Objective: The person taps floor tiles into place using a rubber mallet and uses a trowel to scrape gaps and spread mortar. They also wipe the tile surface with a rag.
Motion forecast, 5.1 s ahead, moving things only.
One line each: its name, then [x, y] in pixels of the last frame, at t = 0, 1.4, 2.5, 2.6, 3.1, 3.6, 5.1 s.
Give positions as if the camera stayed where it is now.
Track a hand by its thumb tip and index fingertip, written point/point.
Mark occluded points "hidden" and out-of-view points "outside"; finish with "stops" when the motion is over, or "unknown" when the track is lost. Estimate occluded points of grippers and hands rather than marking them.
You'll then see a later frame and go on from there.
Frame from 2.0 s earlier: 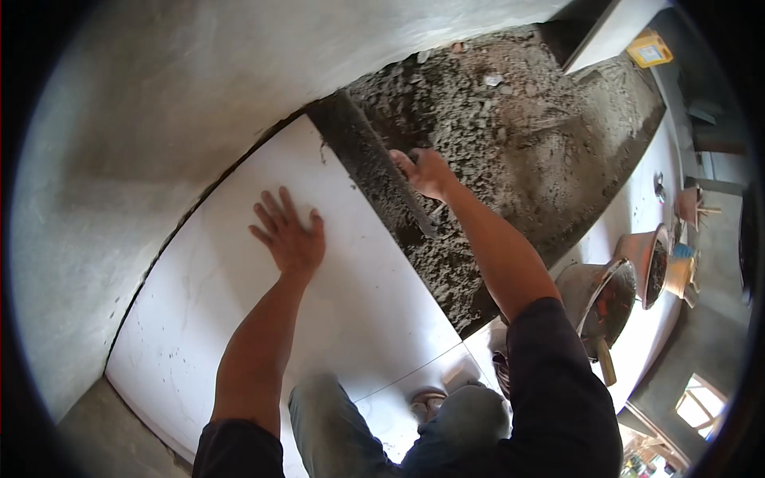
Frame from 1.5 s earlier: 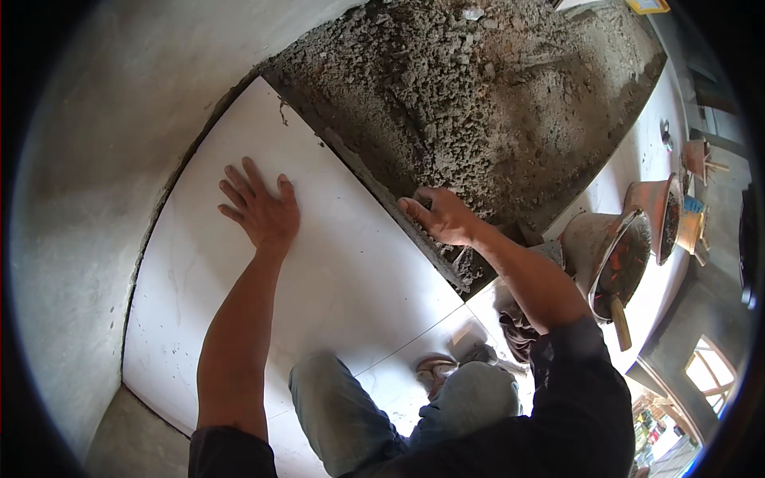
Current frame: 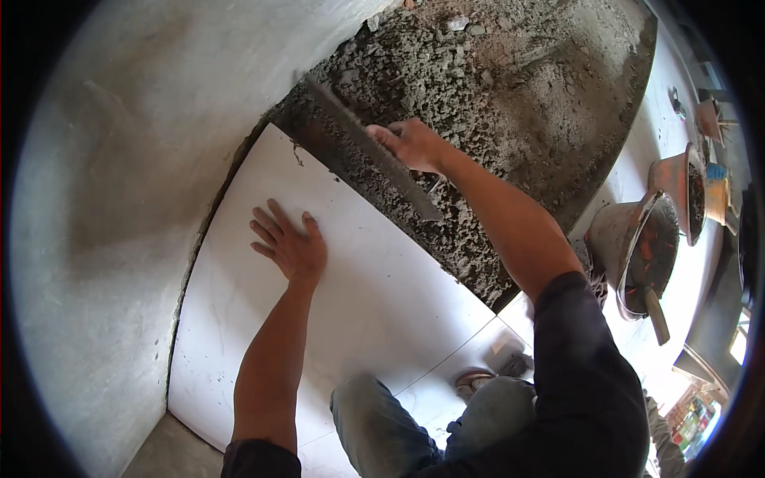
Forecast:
long rectangular mortar trowel: [371, 146] [360, 155] [430, 249] [422, 229] [454, 262] [459, 254] [596, 208]
left hand: [306, 217]/[268, 205] [305, 217]/[267, 205] [305, 211]/[266, 201] [303, 213]/[266, 202] [304, 212]/[266, 200] [303, 214]/[267, 201] [347, 172]/[334, 141]
right hand: [365, 134]/[389, 152] [363, 152]/[391, 161] [419, 235]/[439, 233] [420, 223]/[440, 220] [458, 255]/[471, 258] [459, 249]/[474, 240] [631, 226]/[607, 193]

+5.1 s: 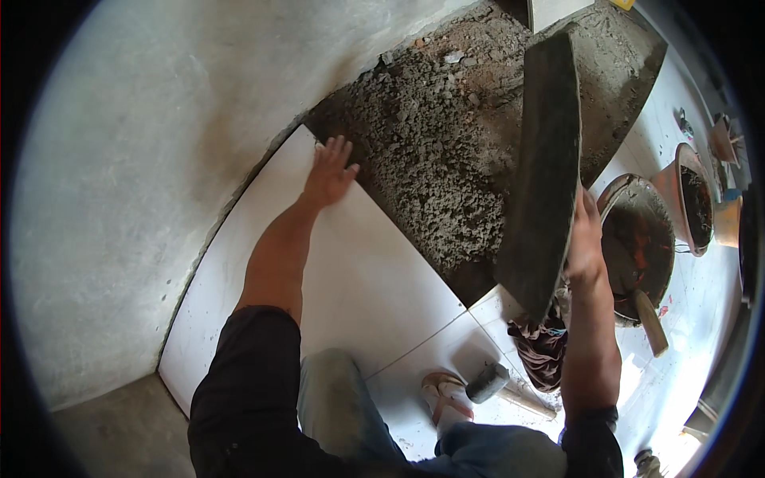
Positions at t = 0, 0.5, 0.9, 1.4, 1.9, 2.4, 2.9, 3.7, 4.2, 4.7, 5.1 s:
long rectangular mortar trowel: [541, 173] [509, 197] [512, 168] [514, 149] stops
rubber mallet with wooden handle: [497, 386] [497, 386] [497, 386] [497, 386] [502, 370] [521, 295] [378, 229] [258, 201] [260, 237] [265, 237] [270, 228]
left hand: [356, 168]/[350, 142] [386, 131]/[374, 116] [370, 390]/[367, 362] [452, 362]/[452, 334] [457, 343]/[457, 311] [414, 344]/[422, 314] [305, 380]/[283, 387] [243, 299]/[223, 299] unknown
right hand: [572, 177]/[558, 164] [534, 169]/[527, 192] [509, 122]/[526, 116] [493, 344]/[506, 328] [510, 400]/[520, 395] [504, 338]/[511, 346] [403, 269]/[420, 278] [291, 245]/[317, 248] [278, 259]/[300, 255] [284, 252]/[301, 253] [291, 268]/[305, 270]

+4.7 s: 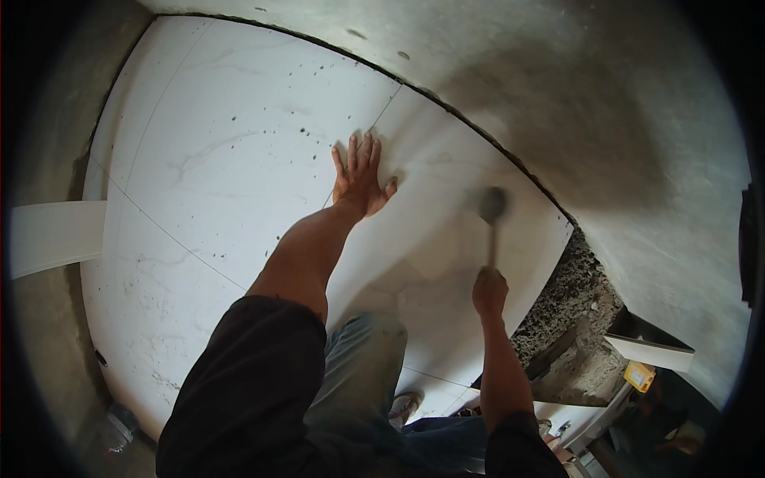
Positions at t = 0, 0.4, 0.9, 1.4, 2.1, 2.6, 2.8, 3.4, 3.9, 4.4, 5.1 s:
rubber mallet with wooden handle: [493, 216] [508, 231] [523, 238] [528, 243] [486, 262] [465, 302] [479, 269] [433, 253] [439, 264] [451, 280] [447, 253]
right hand: [493, 257]/[489, 267] [477, 264]/[474, 274] [482, 263]/[478, 272] [479, 251]/[476, 262] [456, 287]/[455, 292] [440, 296]/[445, 293] [446, 286]/[448, 285] [450, 292]/[455, 291] [446, 310]/[451, 310] [445, 306]/[450, 301] [443, 305]/[446, 313]

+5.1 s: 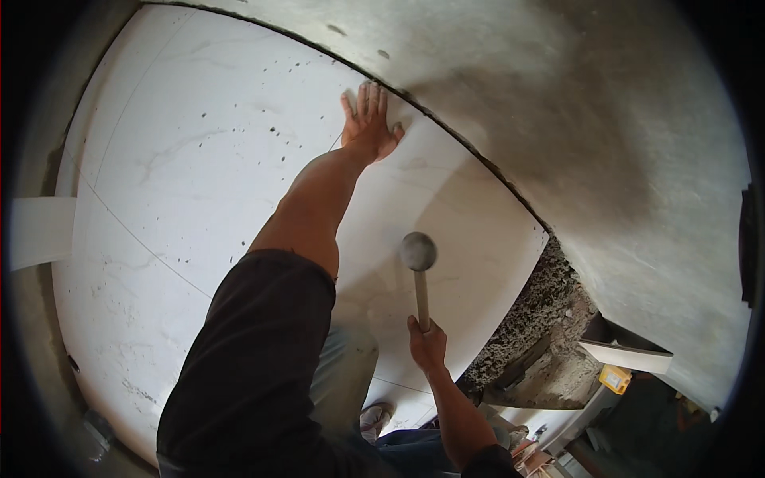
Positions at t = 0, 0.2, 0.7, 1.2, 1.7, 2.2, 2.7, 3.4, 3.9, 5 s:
rubber mallet with wooden handle: [420, 263] [413, 268] [388, 254] [391, 228] [389, 217] [414, 232] [457, 228] [459, 223] [464, 216] [448, 224]
right hand: [416, 317]/[418, 325] [423, 309]/[425, 309] [421, 295]/[425, 295] [431, 270]/[434, 264] [431, 266]/[437, 263] [431, 277]/[439, 273] [449, 279]/[452, 285] [454, 282]/[455, 286] [454, 276]/[458, 280] [440, 286]/[441, 291]

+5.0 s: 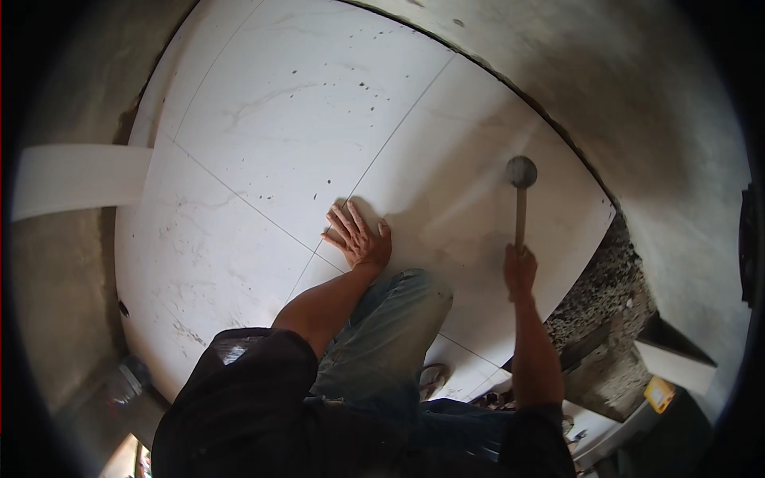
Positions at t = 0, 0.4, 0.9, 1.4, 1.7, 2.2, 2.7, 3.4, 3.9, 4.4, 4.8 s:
rubber mallet with wooden handle: [521, 185] [537, 211] [538, 225] [510, 215] [487, 205] [484, 178] [488, 180] [499, 187] [455, 230] [637, 314] [580, 322]
right hand: [511, 245]/[512, 253] [499, 255]/[501, 270] [517, 266]/[516, 280] [501, 263]/[503, 271] [497, 254]/[498, 261] [496, 224]/[498, 234] [491, 234]/[495, 244] [494, 237]/[496, 244] [472, 265]/[478, 269] [598, 319]/[588, 325] [579, 332]/[562, 334]

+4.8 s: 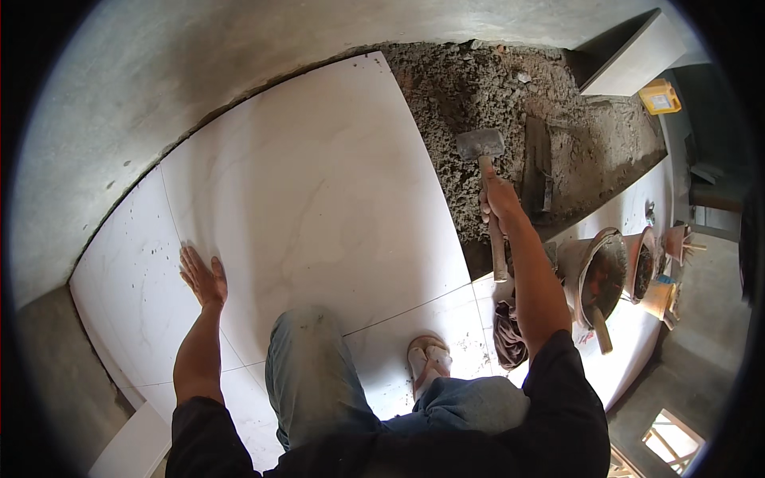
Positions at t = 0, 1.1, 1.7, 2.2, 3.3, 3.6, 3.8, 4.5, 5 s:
rubber mallet with wooden handle: [483, 158] [491, 143] [506, 153] [477, 190] [473, 208] [515, 165] [468, 185] [470, 190] [481, 186]
left hand: [214, 256]/[187, 247] [219, 258]/[190, 247] [220, 259]/[192, 248] [218, 256]/[190, 246] [258, 132]/[231, 118] [236, 117]/[214, 104] [237, 114]/[220, 95] [221, 112]/[214, 107] [224, 115]/[213, 110]
right hand: [495, 165]/[483, 188] [495, 148]/[493, 170] [495, 159]/[493, 181] [494, 188]/[496, 212] [476, 236]/[481, 244] [510, 185]/[507, 196] [483, 191]/[481, 201] [480, 199]/[478, 207] [477, 192]/[477, 205]

